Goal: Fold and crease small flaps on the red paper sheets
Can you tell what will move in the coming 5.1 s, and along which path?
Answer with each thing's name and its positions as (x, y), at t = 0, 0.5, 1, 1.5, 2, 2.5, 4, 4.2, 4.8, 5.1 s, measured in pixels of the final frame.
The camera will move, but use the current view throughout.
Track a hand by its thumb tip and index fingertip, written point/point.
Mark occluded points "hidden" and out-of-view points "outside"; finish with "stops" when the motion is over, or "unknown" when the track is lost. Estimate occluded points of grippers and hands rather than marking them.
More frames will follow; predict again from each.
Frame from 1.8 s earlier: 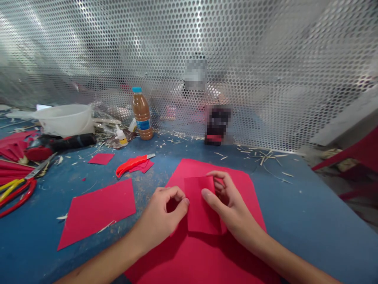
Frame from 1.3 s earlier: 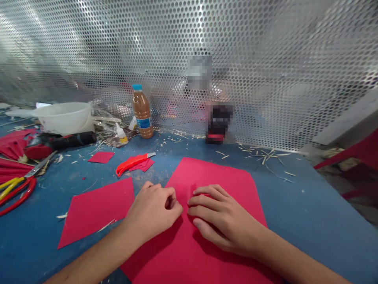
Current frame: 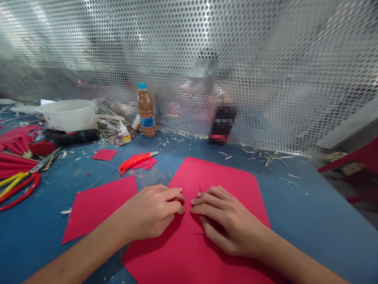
left hand: (172, 206)/(180, 213) (171, 204)/(177, 213) (173, 206)/(179, 217) (172, 206)/(177, 218) (172, 207)/(175, 218) (171, 208)/(174, 216) (172, 214)/(176, 220) (171, 210)/(175, 218) (160, 185)/(169, 195) (171, 198)/(177, 205)
right hand: (204, 218)/(190, 216) (200, 229)/(191, 219) (200, 233)/(192, 221) (218, 212)/(192, 201) (224, 221)/(200, 216) (244, 265)/(232, 272) (207, 186)/(213, 190) (202, 191)/(206, 193) (228, 230)/(207, 228) (225, 237)/(208, 230)

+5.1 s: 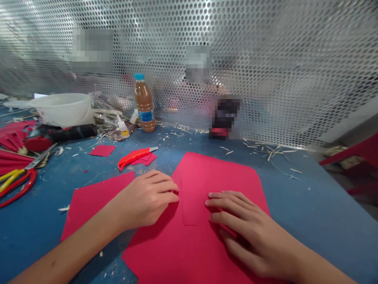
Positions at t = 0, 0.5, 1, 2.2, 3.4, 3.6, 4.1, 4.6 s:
left hand: (171, 194)/(178, 201) (174, 202)/(191, 202) (197, 240)/(211, 233) (207, 229)/(219, 208) (207, 225)/(216, 210) (205, 225)/(215, 210) (203, 222)/(213, 213) (205, 223)/(215, 214)
right hand: (226, 232)/(209, 225) (225, 232)/(211, 227) (223, 224)/(206, 206) (211, 188)/(201, 185) (212, 193)/(201, 186) (212, 197)/(199, 189) (215, 212)/(202, 181) (213, 213)/(205, 176)

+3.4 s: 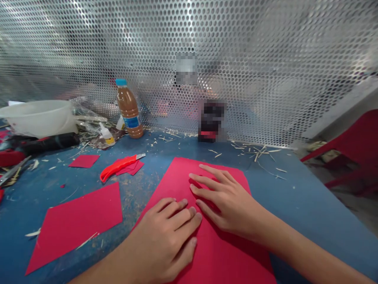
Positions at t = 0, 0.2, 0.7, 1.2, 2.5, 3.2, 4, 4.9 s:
left hand: (196, 237)/(205, 219) (194, 238)/(204, 219) (192, 234)/(202, 223) (194, 235)/(204, 223) (193, 236)/(204, 223) (195, 237)/(204, 225) (194, 236)/(204, 224) (188, 233)/(201, 227)
right hand: (200, 200)/(190, 194) (201, 205)/(188, 198) (205, 221)/(190, 189) (202, 223)/(194, 182) (205, 203)/(207, 207) (199, 181)/(207, 188) (198, 182)/(207, 187) (198, 194)/(193, 197)

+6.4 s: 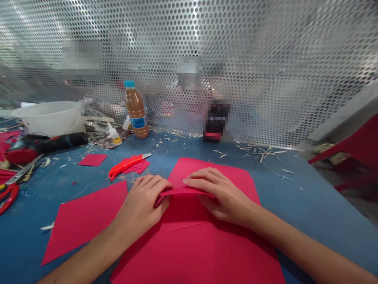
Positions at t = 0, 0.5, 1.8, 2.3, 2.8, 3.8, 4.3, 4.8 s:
small folded red paper sheet: (185, 197) (178, 206) (183, 201) stops
left hand: (166, 192)/(172, 192) (155, 184)/(163, 183) (172, 209)/(182, 204) (173, 211)/(184, 206) (171, 211)/(181, 211) (175, 217)/(188, 212) (184, 225)/(192, 222) (191, 232)/(199, 227)
right hand: (204, 195)/(184, 185) (194, 234)/(180, 207) (198, 204)/(183, 199) (198, 203)/(182, 181) (199, 191)/(185, 178) (201, 197)/(186, 181) (200, 208)/(182, 189) (194, 193)/(184, 177)

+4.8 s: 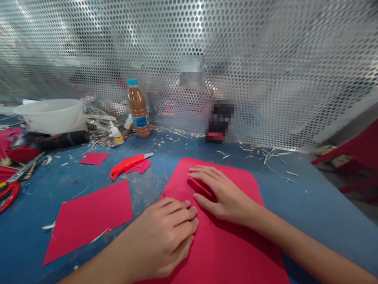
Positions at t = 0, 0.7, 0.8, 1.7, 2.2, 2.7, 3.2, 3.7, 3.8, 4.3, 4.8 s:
small folded red paper sheet: (188, 200) (188, 200) (188, 200) (185, 207) (189, 213) (189, 214) (194, 191) (191, 202) (190, 205) (190, 209) (190, 209)
left hand: (194, 234)/(202, 229) (192, 231)/(202, 228) (192, 230)/(201, 229) (170, 198)/(179, 197) (162, 189)/(170, 189) (163, 189)/(171, 190) (183, 226)/(197, 217) (185, 235)/(188, 235) (185, 235)/(187, 236) (179, 222)/(188, 198) (185, 220)/(185, 189)
right hand: (196, 194)/(187, 178) (192, 182)/(197, 189) (196, 187)/(200, 195) (191, 244)/(188, 199) (200, 248)/(201, 220) (197, 232)/(198, 221) (209, 191)/(217, 203) (213, 212)/(199, 209) (208, 223)/(199, 216) (203, 228)/(192, 192) (201, 218)/(194, 188)

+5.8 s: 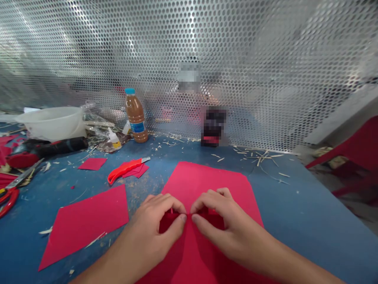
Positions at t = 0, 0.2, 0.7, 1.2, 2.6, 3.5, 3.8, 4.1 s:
small folded red paper sheet: (188, 216) (189, 223) (189, 228) (189, 228) (188, 216) (187, 214) (189, 213) (191, 207)
left hand: (181, 213)/(184, 220) (186, 217)/(187, 226) (182, 225)/(187, 233) (181, 226)/(185, 234) (176, 224)/(180, 205) (173, 219)/(181, 205) (188, 230)/(191, 222) (170, 206)/(173, 215)
right hand: (195, 215)/(195, 222) (193, 218)/(193, 227) (199, 228)/(198, 238) (192, 226)/(195, 235) (198, 216)/(188, 189) (198, 216)/(188, 188) (199, 214)/(189, 188) (197, 236)/(189, 201)

